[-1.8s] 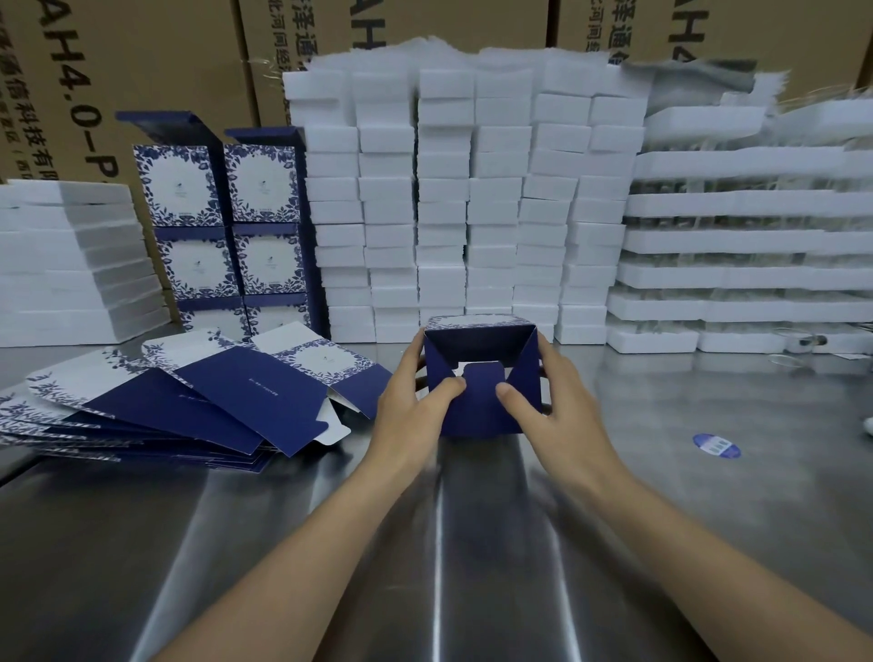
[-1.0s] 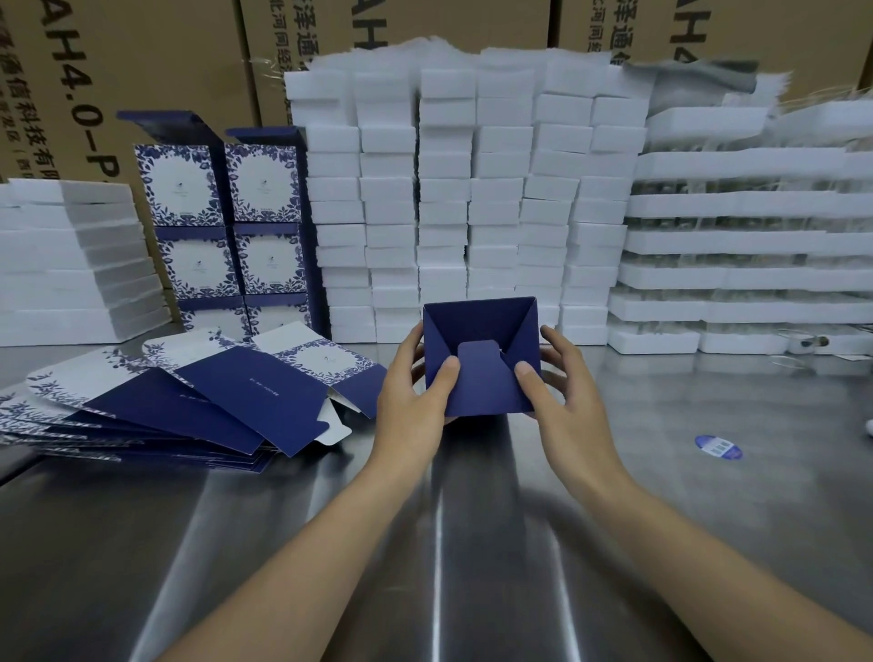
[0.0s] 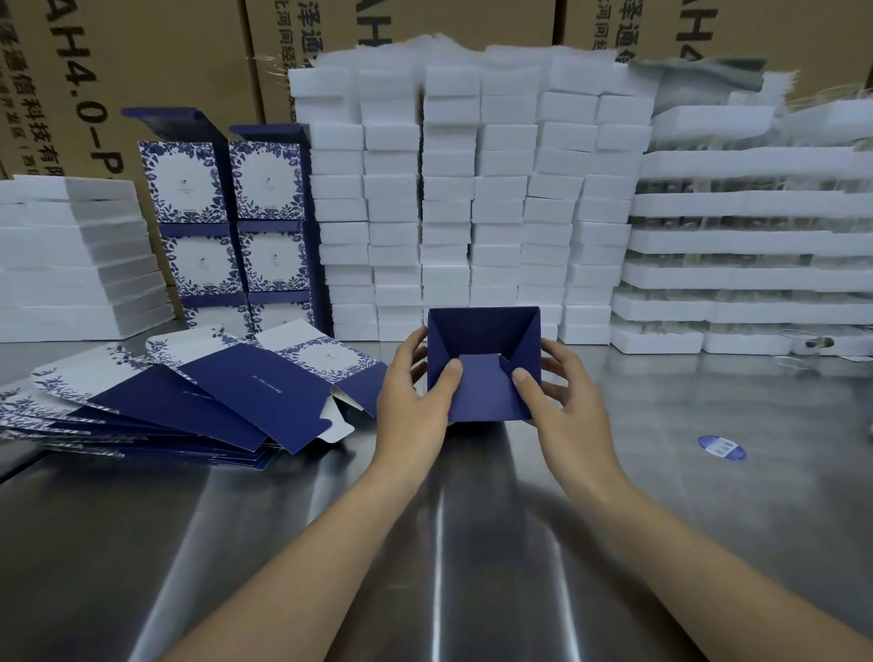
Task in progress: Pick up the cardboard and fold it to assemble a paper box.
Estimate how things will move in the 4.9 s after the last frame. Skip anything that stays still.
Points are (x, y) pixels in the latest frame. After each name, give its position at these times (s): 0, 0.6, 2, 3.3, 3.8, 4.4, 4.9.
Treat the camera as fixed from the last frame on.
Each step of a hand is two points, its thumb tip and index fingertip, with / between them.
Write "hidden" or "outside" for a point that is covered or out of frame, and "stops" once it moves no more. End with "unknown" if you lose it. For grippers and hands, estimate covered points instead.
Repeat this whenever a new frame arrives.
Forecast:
navy and white floral paper box: (483, 364) (480, 362) (484, 331) (485, 357) (532, 374) (484, 328) (462, 310)
left hand: (453, 357)/(427, 325) (467, 365)/(429, 321) (462, 361)/(436, 314) (466, 420)/(437, 306) (503, 429)/(498, 312) (512, 408)/(420, 294) (510, 379)/(416, 319)
right hand: (521, 368)/(542, 335) (503, 381)/(522, 339) (536, 352)/(547, 317) (539, 401)/(482, 332) unknown

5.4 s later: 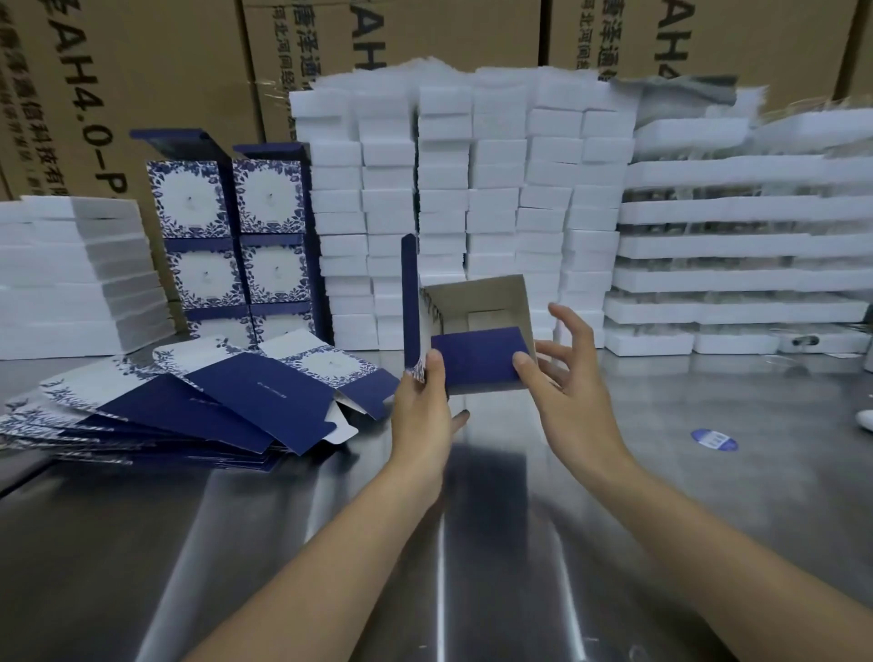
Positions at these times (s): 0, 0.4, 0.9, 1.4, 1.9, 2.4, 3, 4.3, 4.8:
navy and white floral paper box: (471, 334) (479, 340) (503, 327) (490, 334) (497, 335) (473, 330) (466, 338) (452, 338) (475, 334)
left hand: (432, 344)/(436, 357) (427, 356)/(456, 374) (458, 371)/(491, 389) (469, 381)/(507, 409) (458, 385)/(495, 415) (449, 379)/(486, 383) (429, 384)/(469, 379) (446, 385)/(476, 392) unknown
right hand: (519, 351)/(547, 308) (487, 367)/(465, 417) (503, 377)/(475, 403) (480, 385)/(466, 413) (474, 387)/(466, 421) (518, 384)/(503, 407) (499, 379)/(477, 412) (544, 346)/(559, 307) unknown

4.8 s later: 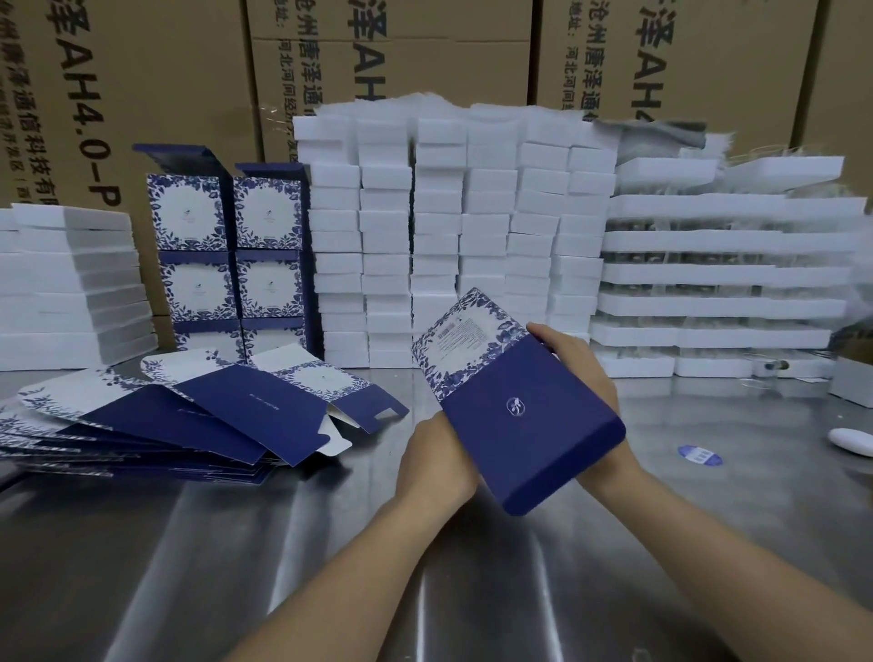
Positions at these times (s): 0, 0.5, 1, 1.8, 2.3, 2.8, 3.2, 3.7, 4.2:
navy and white floral paper box: (473, 346) (501, 341) (509, 326) (499, 328) (488, 339) (499, 327) (505, 326) (509, 323) (496, 319)

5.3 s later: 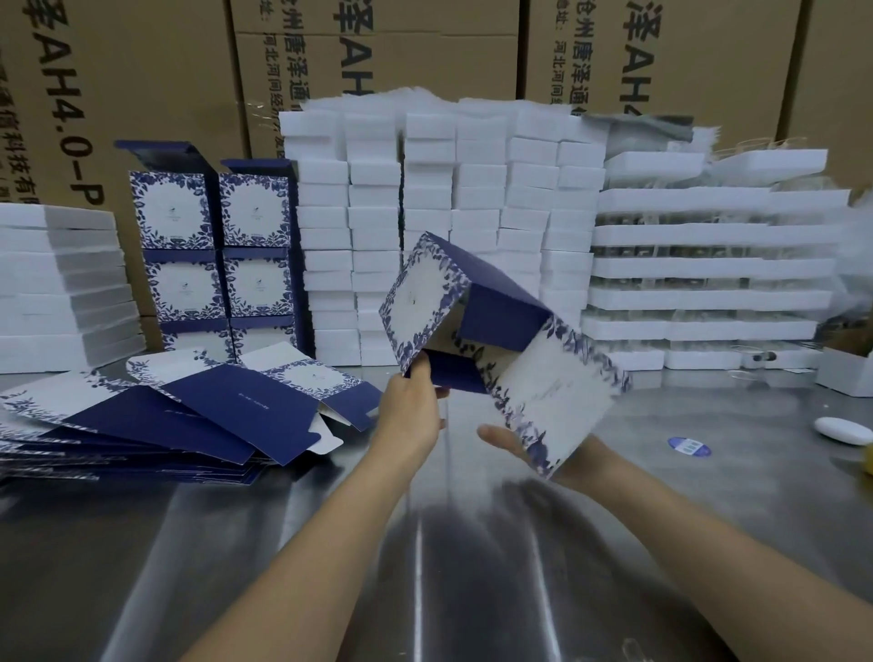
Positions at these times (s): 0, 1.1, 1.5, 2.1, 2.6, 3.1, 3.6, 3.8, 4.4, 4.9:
navy and white floral paper box: (461, 314) (470, 411) (473, 412) (468, 423) (468, 419) (469, 416) stops
left hand: (418, 355)/(445, 367) (422, 338)/(430, 367) (416, 342)/(418, 340) (469, 377)/(471, 375) (467, 386)/(468, 377) (465, 380)/(466, 376) (456, 377)/(457, 371) (455, 376)/(457, 374) (445, 379)/(445, 364) (440, 378)/(438, 363)
right hand: (474, 454)/(502, 423) (507, 357)/(508, 372) (501, 364)/(497, 353) (485, 383)/(485, 383) (482, 379)/(480, 379) (482, 377)/(480, 378) (493, 377)/(493, 376) (491, 374)/(488, 374) (503, 377)/(501, 371) (512, 380)/(508, 370)

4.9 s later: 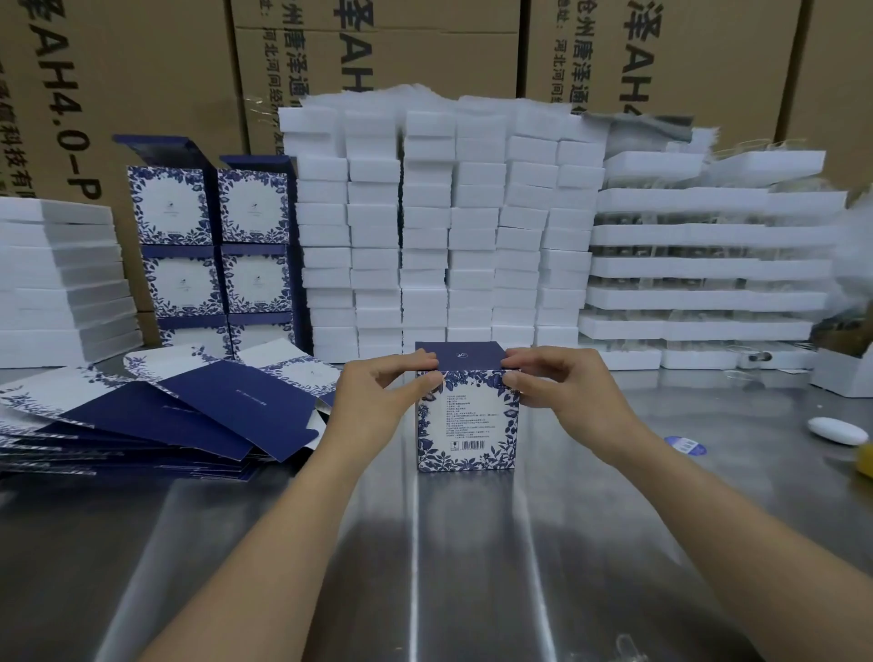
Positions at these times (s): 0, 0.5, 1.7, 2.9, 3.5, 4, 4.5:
navy and white floral paper box: (465, 410) (467, 394) (467, 403) (454, 396) (468, 399) (468, 402) (450, 402)
left hand: (438, 376)/(436, 361) (435, 361)/(428, 341) (467, 394)/(470, 376) (430, 386)/(433, 388) (442, 389)/(438, 367) (444, 384)/(442, 368) (417, 369)/(424, 334)
right hand: (510, 379)/(506, 369) (517, 362)/(524, 341) (488, 393)/(485, 382) (507, 388)/(507, 393) (497, 397)/(492, 377) (494, 395)/(492, 368) (516, 404)/(481, 354)

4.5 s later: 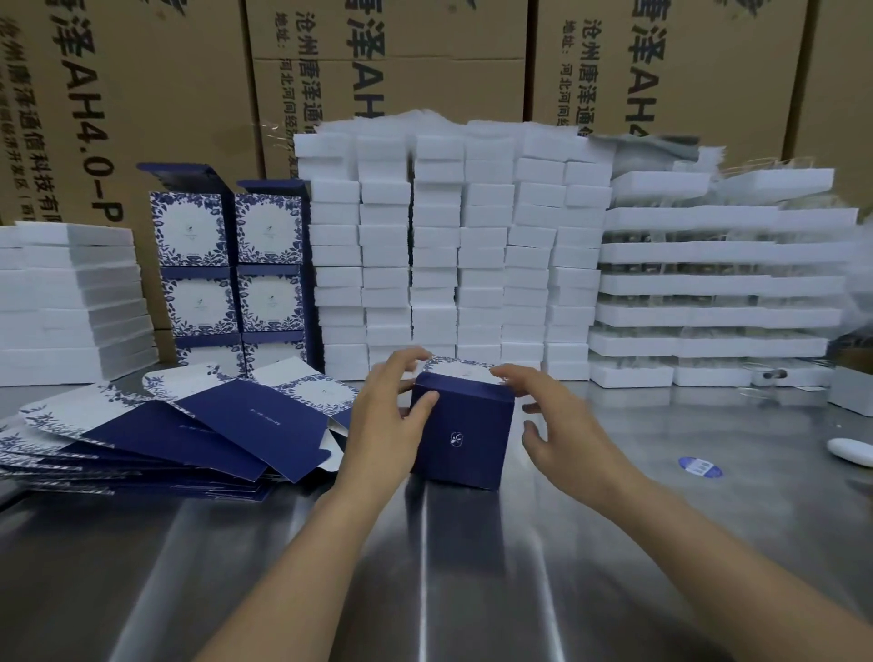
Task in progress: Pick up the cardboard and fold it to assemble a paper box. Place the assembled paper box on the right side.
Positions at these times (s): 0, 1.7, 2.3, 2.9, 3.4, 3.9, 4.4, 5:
navy and white floral paper box: (461, 423) (580, 369) (589, 363) stops
flat navy and white floral cardboard box blank: (282, 411) (282, 411) (282, 411) (275, 400) (350, 343) (443, 367) (432, 345) (480, 376)
left hand: (429, 391)/(436, 356) (508, 475)/(511, 460) (507, 482)/(513, 464) unknown
right hand: (528, 425)/(492, 375) (556, 374)/(605, 340) (484, 348)/(502, 307) (325, 407)/(340, 354) (417, 317)/(435, 306) (469, 413)/(526, 338) (480, 382)/(480, 338) (504, 368)/(488, 359)

